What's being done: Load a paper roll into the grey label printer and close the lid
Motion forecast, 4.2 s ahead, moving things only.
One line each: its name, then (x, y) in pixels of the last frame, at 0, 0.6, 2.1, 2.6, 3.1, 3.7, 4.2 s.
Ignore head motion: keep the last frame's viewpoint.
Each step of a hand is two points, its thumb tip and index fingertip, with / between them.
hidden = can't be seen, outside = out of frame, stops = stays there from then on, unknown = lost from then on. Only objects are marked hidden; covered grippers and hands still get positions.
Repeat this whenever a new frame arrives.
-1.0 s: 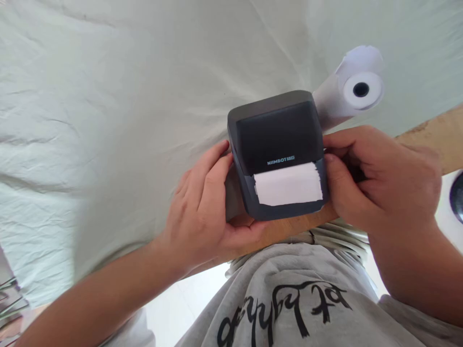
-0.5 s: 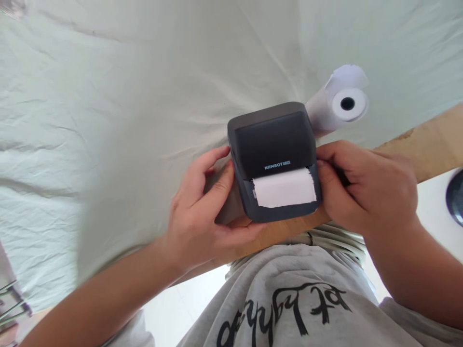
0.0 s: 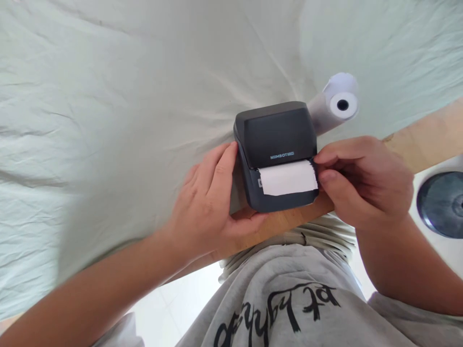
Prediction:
thick white paper roll with narrow core: (332, 108) (332, 108) (332, 108) (332, 108) (333, 121) (329, 118) (334, 115)
thin white paper roll with wide core: hidden (279, 152) (396, 82) (381, 73) stops
right hand: (317, 169)/(311, 177) (332, 140)/(308, 36) (334, 104)/(359, 98) (348, 101)/(398, 49) (314, 146)/(316, 104) (316, 140)/(323, 92) (312, 137)/(353, 62)

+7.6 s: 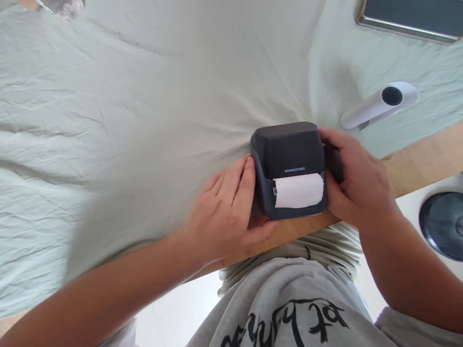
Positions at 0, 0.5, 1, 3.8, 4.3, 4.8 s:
thin white paper roll with wide core: (378, 105) (378, 105) (378, 105) (384, 105) (343, 121) (293, 141)
left hand: (278, 213)/(261, 155) (276, 209)/(272, 146) (279, 215)/(266, 145) (278, 212)/(261, 152) stops
right hand: (321, 168)/(310, 132) (318, 169)/(303, 130) (317, 166)/(316, 135) (339, 130)/(397, 69) unknown

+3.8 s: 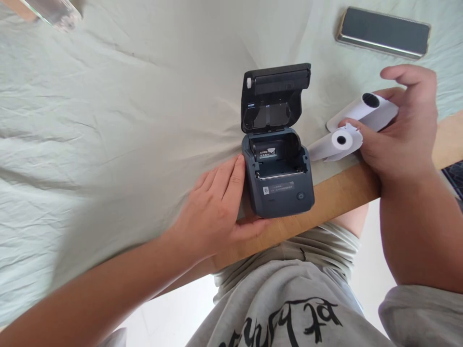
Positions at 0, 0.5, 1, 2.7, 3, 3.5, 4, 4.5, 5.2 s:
thin white paper roll with wide core: (362, 113) (326, 127) (280, 146) (284, 176) hidden hidden hidden hidden hidden
left hand: (268, 213)/(251, 157) (269, 216)/(252, 155) (267, 216)/(251, 155) (256, 212)/(272, 188) (258, 213)/(275, 187) (257, 209)/(267, 173) (256, 209)/(265, 173) (265, 212)/(252, 155) (249, 211)/(248, 154)

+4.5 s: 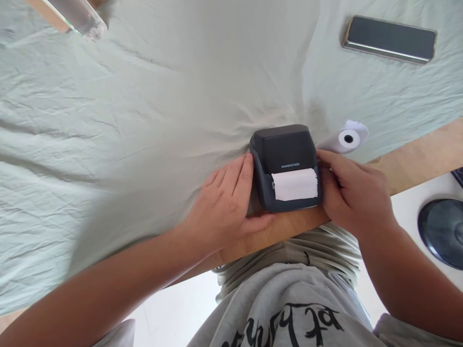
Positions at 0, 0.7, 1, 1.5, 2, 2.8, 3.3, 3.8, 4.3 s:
grey label printer: (286, 168) (279, 171) (280, 172) (277, 171) (278, 171) (278, 167) (278, 167) (279, 164) (278, 163)
left hand: (272, 209)/(261, 152) (256, 208)/(257, 151) (272, 212)/(263, 152) (259, 205)/(260, 149) (270, 209)/(258, 150) (229, 162)/(231, 145) (233, 153)/(216, 194) (248, 196)/(225, 212) (249, 197)/(226, 214)
right hand: (322, 170)/(299, 155) (310, 175)/(288, 158) (310, 176)/(287, 166) (308, 178)/(287, 160) (309, 180)/(283, 158) (307, 179)/(291, 157) (312, 179)/(291, 158) (316, 177)/(296, 164) (311, 138)/(297, 88)

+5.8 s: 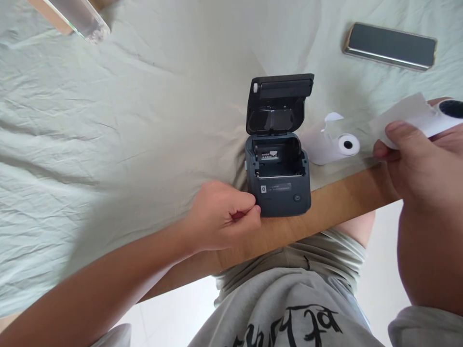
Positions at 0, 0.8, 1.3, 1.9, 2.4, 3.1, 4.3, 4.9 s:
thick white paper roll with narrow core: (333, 147) (333, 147) (335, 154) (338, 151) (339, 150) (316, 147) (280, 172) hidden
thin white paper roll with wide core: (427, 119) (394, 123) stops
left hand: (252, 206)/(226, 219) (249, 204)/(227, 218) (248, 202)/(227, 218) (249, 203)/(227, 220) (250, 203)/(228, 220) (252, 205)/(228, 220) (258, 202)/(273, 198) (255, 203)/(269, 207)
right hand: (371, 116)/(391, 131) (332, 164)/(356, 128) (320, 164)/(321, 147) (323, 164)/(332, 131) (325, 163)/(332, 128) (309, 158)/(313, 147) (303, 174)/(297, 172) (305, 153)/(298, 128)

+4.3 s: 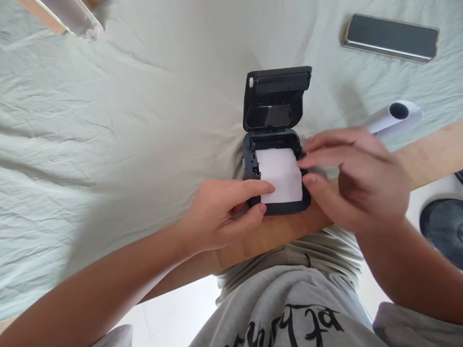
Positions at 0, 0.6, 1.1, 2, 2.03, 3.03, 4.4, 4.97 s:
thick white paper roll with narrow core: (278, 169) hidden hidden hidden hidden hidden (386, 114) (337, 129)
left hand: (256, 200)/(272, 196) (254, 202)/(268, 206) (251, 203)/(273, 182) (258, 209)/(257, 151) (258, 209)/(257, 150) (277, 217)/(255, 148) (275, 213)/(254, 155) (274, 211)/(252, 155)
right hand: (301, 171)/(295, 169) (304, 149)/(296, 123) (281, 161)/(273, 136) (302, 164)/(296, 134) (302, 164)/(296, 135) (302, 162)/(297, 131) (350, 113)/(323, 97) (306, 145)/(318, 127)

